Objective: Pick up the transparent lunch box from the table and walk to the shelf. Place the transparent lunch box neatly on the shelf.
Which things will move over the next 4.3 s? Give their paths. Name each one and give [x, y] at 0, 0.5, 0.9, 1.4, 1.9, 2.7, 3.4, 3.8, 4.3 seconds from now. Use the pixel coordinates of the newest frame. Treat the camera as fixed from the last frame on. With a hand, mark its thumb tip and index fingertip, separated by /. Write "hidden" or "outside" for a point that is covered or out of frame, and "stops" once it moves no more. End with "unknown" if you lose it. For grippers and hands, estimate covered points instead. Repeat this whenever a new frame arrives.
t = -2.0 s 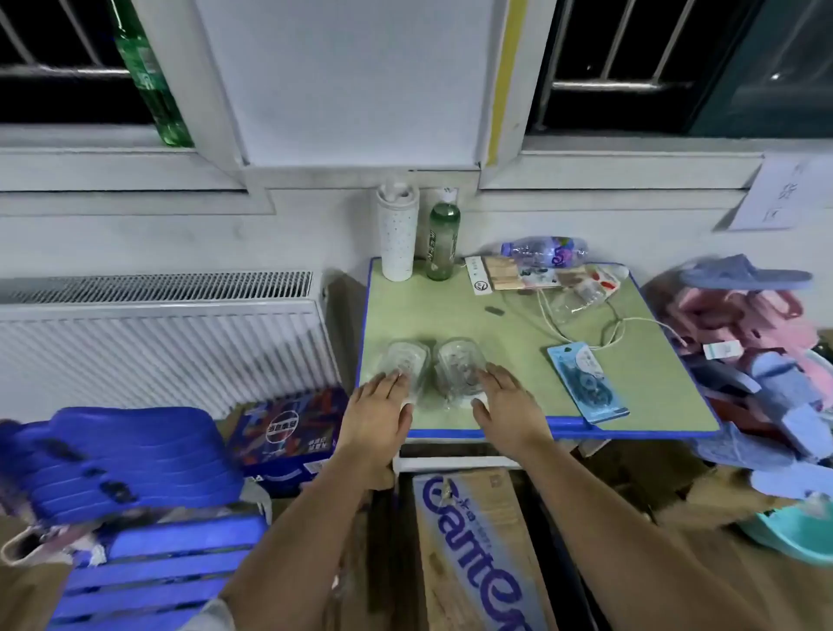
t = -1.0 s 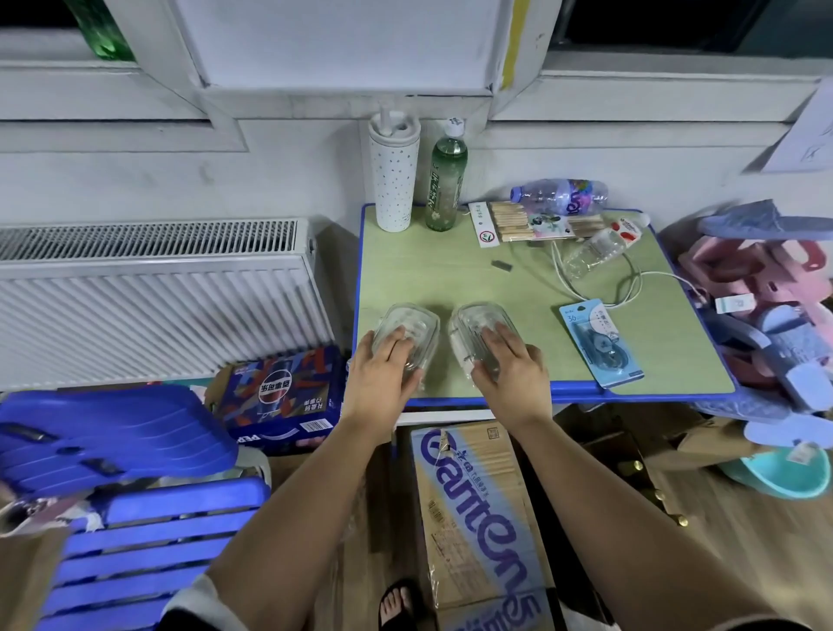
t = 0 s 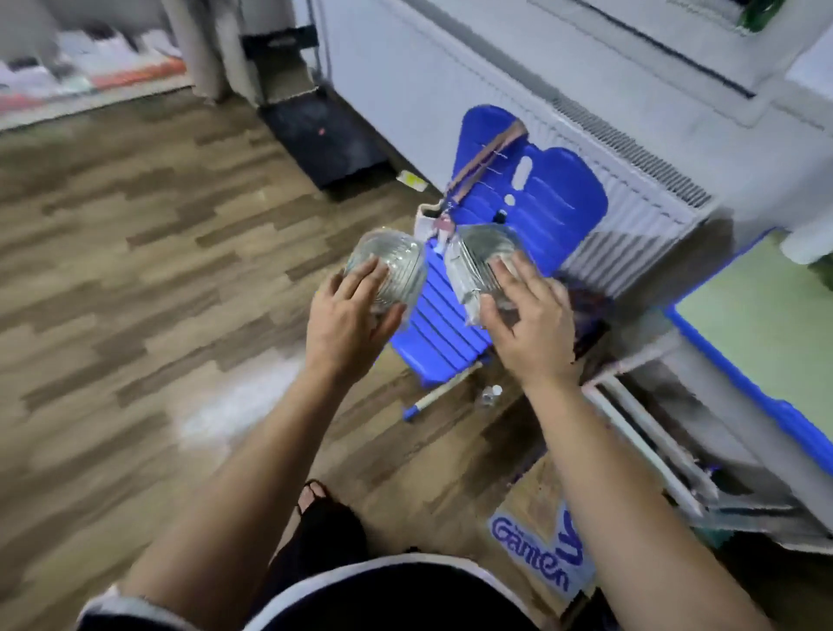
transparent wrapped lunch box: [385, 269] outside outside outside outside outside outside outside outside
transparent wrapped lunch box: [484, 267] [79, 189] outside outside outside outside outside outside outside
left hand: [399, 304]/[382, 273] outside outside outside outside outside outside outside outside
right hand: [486, 293]/[494, 263] [91, 215]/[102, 187] outside outside outside outside outside outside outside

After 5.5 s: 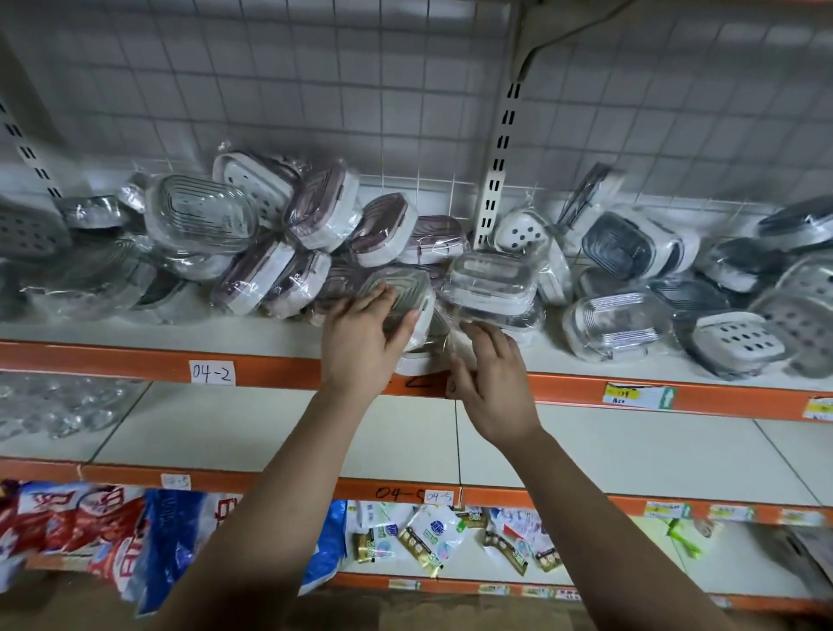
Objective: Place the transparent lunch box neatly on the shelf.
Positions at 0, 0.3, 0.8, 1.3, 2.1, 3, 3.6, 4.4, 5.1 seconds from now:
left hand: [413, 310]/[392, 291] [421, 303]/[404, 277] [261, 319]/[244, 290] outside outside outside outside outside outside
right hand: [455, 355]/[463, 327] [463, 359]/[465, 338] [343, 337]/[340, 313] outside outside outside outside outside outside

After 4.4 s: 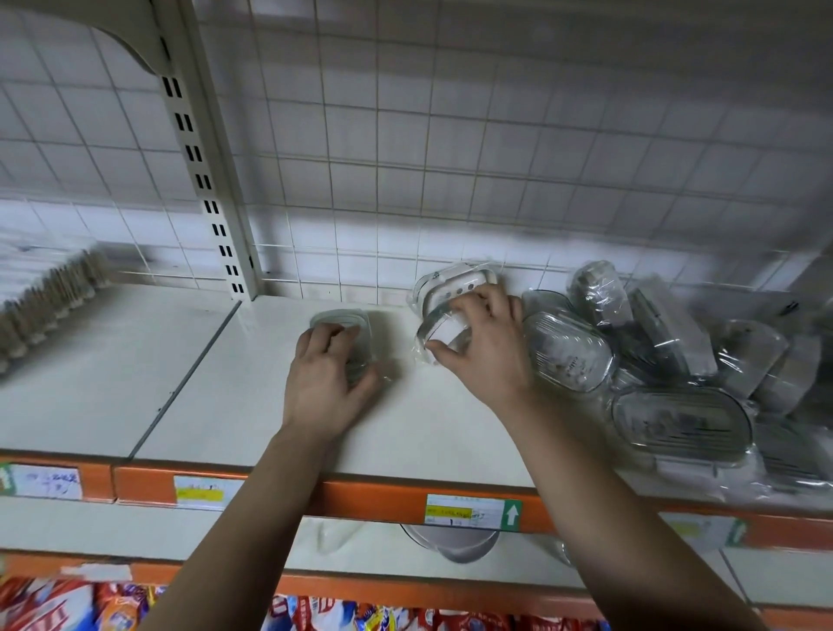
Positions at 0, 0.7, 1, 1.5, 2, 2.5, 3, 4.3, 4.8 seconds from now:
transparent wrapped lunch box: [341, 340] [347, 358] [392, 365] outside outside outside outside [781, 509] [781, 509]
transparent wrapped lunch box: [448, 330] [456, 366] [511, 373] outside outside outside outside [828, 510] outside
left hand: [378, 365]/[355, 336] [376, 389]/[361, 359] [435, 407]/[404, 369] outside outside outside outside [778, 566]/[742, 544] [801, 580]/[777, 565]
right hand: [430, 345]/[453, 313] [439, 410]/[467, 391] [496, 427]/[519, 371] outside outside outside outside [828, 526]/[820, 501] outside

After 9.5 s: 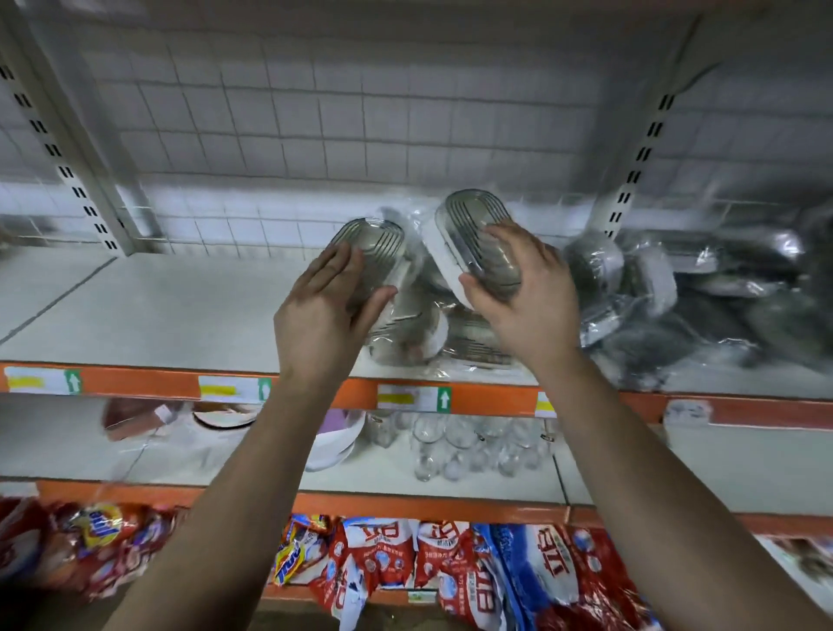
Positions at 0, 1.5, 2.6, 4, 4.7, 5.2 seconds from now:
transparent wrapped lunch box: [374, 258] [656, 497] [659, 466] stops
transparent wrapped lunch box: [474, 245] [698, 514] [657, 456] hidden hidden hidden
transparent wrapped lunch box: [363, 254] [363, 254] [363, 254] [363, 254] [363, 254] [347, 261]
left hand: [386, 286]/[358, 256] [653, 514]/[620, 495] [611, 518]/[583, 497] [494, 377]/[471, 367] [341, 284]/[345, 279] [360, 284]/[345, 264]
right hand: [466, 276]/[489, 231] [700, 528]/[702, 513] [659, 465]/[656, 458] [612, 343]/[602, 331] [436, 304]/[433, 296] [429, 300]/[427, 294]

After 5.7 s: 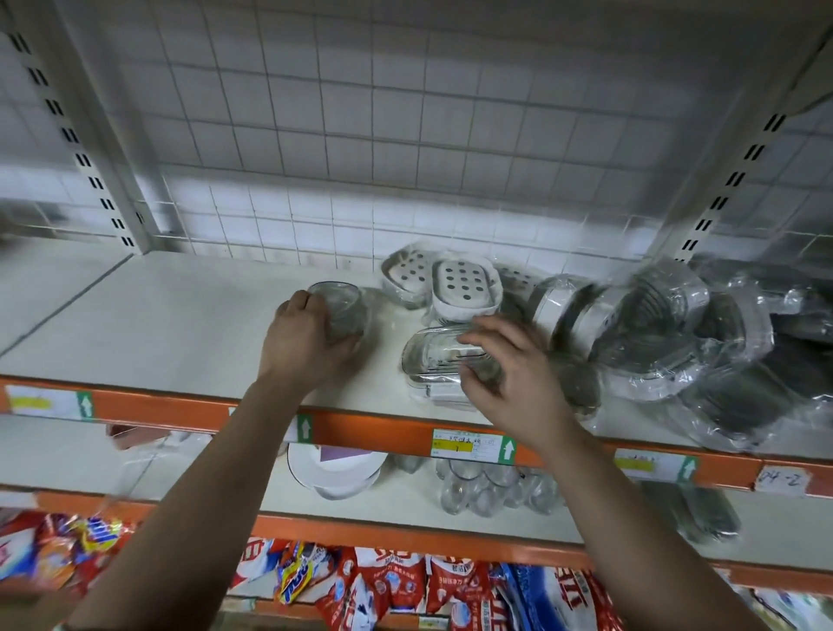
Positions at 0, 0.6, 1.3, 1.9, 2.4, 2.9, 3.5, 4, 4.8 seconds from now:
transparent wrapped lunch box: [337, 311] [329, 333] [451, 343] outside [830, 618] [702, 519] [651, 429] [667, 439] [667, 439]
transparent wrapped lunch box: [446, 362] [433, 372] [596, 386] outside outside [758, 536] [756, 524] [729, 475] [733, 455]
left hand: [356, 337]/[321, 313] [351, 363]/[323, 336] [482, 382]/[439, 343] outside outside/[776, 591] [714, 538]/[672, 507] [663, 444]/[637, 417] [674, 531]/[659, 510] [704, 544]/[683, 532]
right hand: [463, 368]/[462, 342] [439, 394]/[435, 360] [611, 412]/[606, 379] outside outside [746, 545]/[749, 531] [746, 554]/[740, 526] [717, 487]/[724, 475] [740, 529]/[735, 507]

